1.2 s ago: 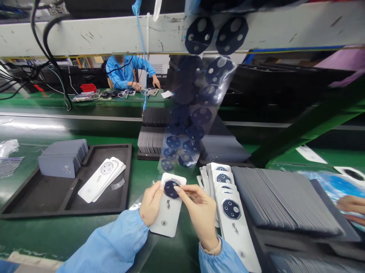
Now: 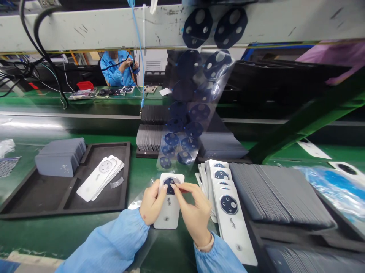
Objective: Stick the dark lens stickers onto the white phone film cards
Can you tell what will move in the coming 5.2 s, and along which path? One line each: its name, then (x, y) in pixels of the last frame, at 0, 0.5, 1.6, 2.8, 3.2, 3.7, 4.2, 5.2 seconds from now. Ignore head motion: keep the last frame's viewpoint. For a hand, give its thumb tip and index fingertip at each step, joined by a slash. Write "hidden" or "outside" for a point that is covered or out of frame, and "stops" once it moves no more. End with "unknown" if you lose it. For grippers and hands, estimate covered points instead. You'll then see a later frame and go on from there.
white phone film card: (169, 202) (175, 206) (228, 217) (234, 227) stops
white phone film card: (96, 179) (96, 179) (95, 179) (128, 204) (147, 220) (149, 216) (149, 214) (164, 203)
dark round lens sticker: (171, 186) (175, 189) (227, 193) (230, 207) stops
dark round lens sticker: hidden hidden hidden (158, 169) (171, 184) (170, 183) (169, 182) (168, 190)
clear plastic strip of lens stickers: (193, 99) (193, 99) (193, 99) (193, 99) (195, 107) (196, 105) (196, 105) (193, 97)
left hand: (166, 184)/(170, 188) (177, 193)/(175, 187) (113, 171)/(96, 163) (133, 175)/(138, 175) (162, 202)/(166, 190) (162, 203)/(167, 190) (161, 199)/(167, 189) (157, 180)/(154, 174)
right hand: (175, 186)/(175, 187) (180, 180)/(179, 180) (214, 200)/(219, 184) (175, 182)/(180, 163) (172, 183)/(170, 169) (174, 185)/(169, 171) (177, 186)/(171, 188) (169, 185)/(174, 180)

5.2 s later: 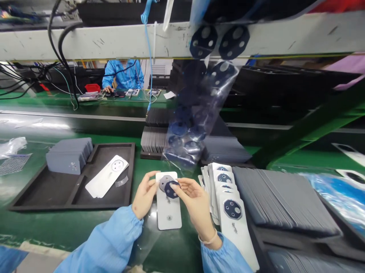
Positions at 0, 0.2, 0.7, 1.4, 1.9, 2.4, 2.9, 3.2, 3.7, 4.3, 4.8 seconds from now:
white phone film card: (168, 201) (171, 204) (172, 204) (172, 204) (172, 203) (174, 209) (172, 204) (172, 204) (169, 207) (174, 194) (236, 220)
dark round lens sticker: (172, 190) (171, 188) (171, 187) (170, 188) (171, 187) (173, 192) (171, 187) (172, 189) (170, 191) (170, 182) (232, 201)
left hand: (162, 180)/(159, 174) (166, 183)/(163, 175) (166, 184)/(164, 176) (166, 185)/(163, 176) (171, 191)/(165, 177) (173, 195)/(166, 181) (169, 188)/(165, 175) (170, 195)/(168, 177) (169, 196)/(167, 175) (160, 180)/(157, 169) (120, 169)/(106, 161)
right hand: (173, 185)/(178, 180) (172, 185)/(176, 184) (172, 184)/(177, 183) (171, 184)/(175, 184) (174, 185)/(176, 184) (176, 183)/(175, 182) (170, 192)/(174, 173) (169, 192)/(174, 179) (173, 194)/(170, 178) (170, 207)/(179, 185) (216, 215)/(232, 200)

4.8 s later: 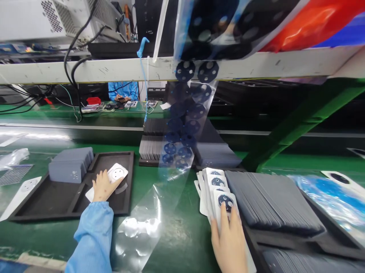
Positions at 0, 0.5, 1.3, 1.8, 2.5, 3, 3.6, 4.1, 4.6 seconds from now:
white phone film card: (107, 182) (111, 182) (138, 211) (149, 216) (154, 208) (149, 196) (168, 204) stops
dark round lens sticker: hidden hidden (174, 183) (171, 195) (169, 189) (173, 195) (168, 192) stops
clear plastic strip of lens stickers: (186, 118) (186, 118) (179, 128) (183, 126) (187, 122) (184, 117) stops
left hand: (121, 176)/(107, 169) (120, 175)/(114, 168) (143, 197)/(149, 185) (163, 199)/(161, 193) (160, 192)/(159, 183) (151, 179)/(147, 174) (163, 190)/(159, 185) stops
right hand: (212, 218)/(225, 202) (179, 170)/(192, 151) (174, 185)/(176, 171) (167, 199)/(170, 188) (176, 192)/(168, 184) (171, 196)/(176, 193) (170, 193)/(173, 196) stops

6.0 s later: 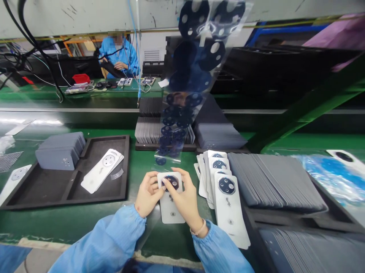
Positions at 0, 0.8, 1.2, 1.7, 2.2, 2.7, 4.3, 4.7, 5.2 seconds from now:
white phone film card: (172, 198) (170, 198) (218, 196) (229, 202) stops
white phone film card: (101, 170) (101, 170) (101, 170) (101, 170) (101, 170) (101, 170) hidden (145, 191) (163, 195)
dark round lens sticker: (171, 183) (168, 182) (214, 176) (227, 184) stops
dark round lens sticker: (161, 160) (161, 160) (161, 160) (161, 160) (157, 171) (162, 177) (172, 172) (179, 171) (168, 178)
clear plastic strip of lens stickers: (187, 85) (187, 85) (187, 85) (187, 85) (186, 95) (184, 90) (186, 80) stops
left hand: (167, 185)/(159, 175) (164, 182)/(156, 174) (149, 175)/(145, 168) (157, 174)/(154, 175) (156, 197)/(161, 170) (160, 185)/(166, 178) unknown
right hand: (167, 178)/(174, 169) (160, 188)/(178, 163) (203, 191)/(218, 173) (184, 182)/(188, 168) (161, 175)/(167, 154) (165, 179)/(160, 171) (171, 175)/(177, 178) (178, 173)/(182, 165) (167, 178)/(171, 182)

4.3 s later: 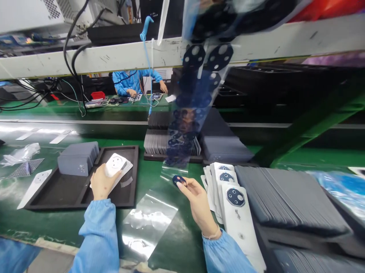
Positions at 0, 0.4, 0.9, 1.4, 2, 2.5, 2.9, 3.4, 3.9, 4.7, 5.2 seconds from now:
white phone film card: hidden (154, 198) (171, 203) (173, 204) (172, 204) (172, 204) (172, 204) (168, 201) (172, 207) (172, 206) (172, 211)
dark round lens sticker: (179, 181) (186, 180) (175, 186) (173, 187) (174, 188) (173, 187) (173, 188) (168, 187) (172, 192) (172, 190) (173, 194)
right hand: (178, 184)/(184, 187) (185, 181)/(189, 175) (174, 186)/(178, 191) (174, 187)/(178, 193) (173, 187)/(178, 193) (173, 187)/(177, 193) (173, 188)/(177, 194) (170, 191)/(174, 189) (170, 187)/(173, 189) (168, 194)/(171, 183) (173, 201)/(175, 186)

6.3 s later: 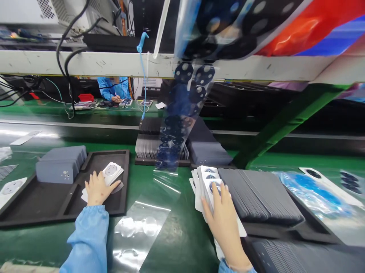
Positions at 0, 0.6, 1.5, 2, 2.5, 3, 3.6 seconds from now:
white phone film card: (103, 180) (100, 177) (131, 205) (133, 204) (141, 200) (145, 204) (150, 209)
dark round lens sticker: hidden hidden (160, 187) (159, 186) (159, 190) (154, 193) (154, 193)
clear plastic strip of lens stickers: (181, 116) (179, 121) (172, 127) (170, 124) (175, 114) stops
left hand: (118, 179)/(103, 172) (113, 174)/(96, 166) (131, 198)/(145, 182) (139, 191)/(144, 174) (143, 183)/(140, 177) unknown
right hand: (202, 197)/(211, 182) (169, 167)/(177, 155) (164, 186)/(159, 182) (165, 188)/(159, 189) (164, 188)/(168, 190) (155, 190)/(160, 191) (155, 189)/(160, 190)

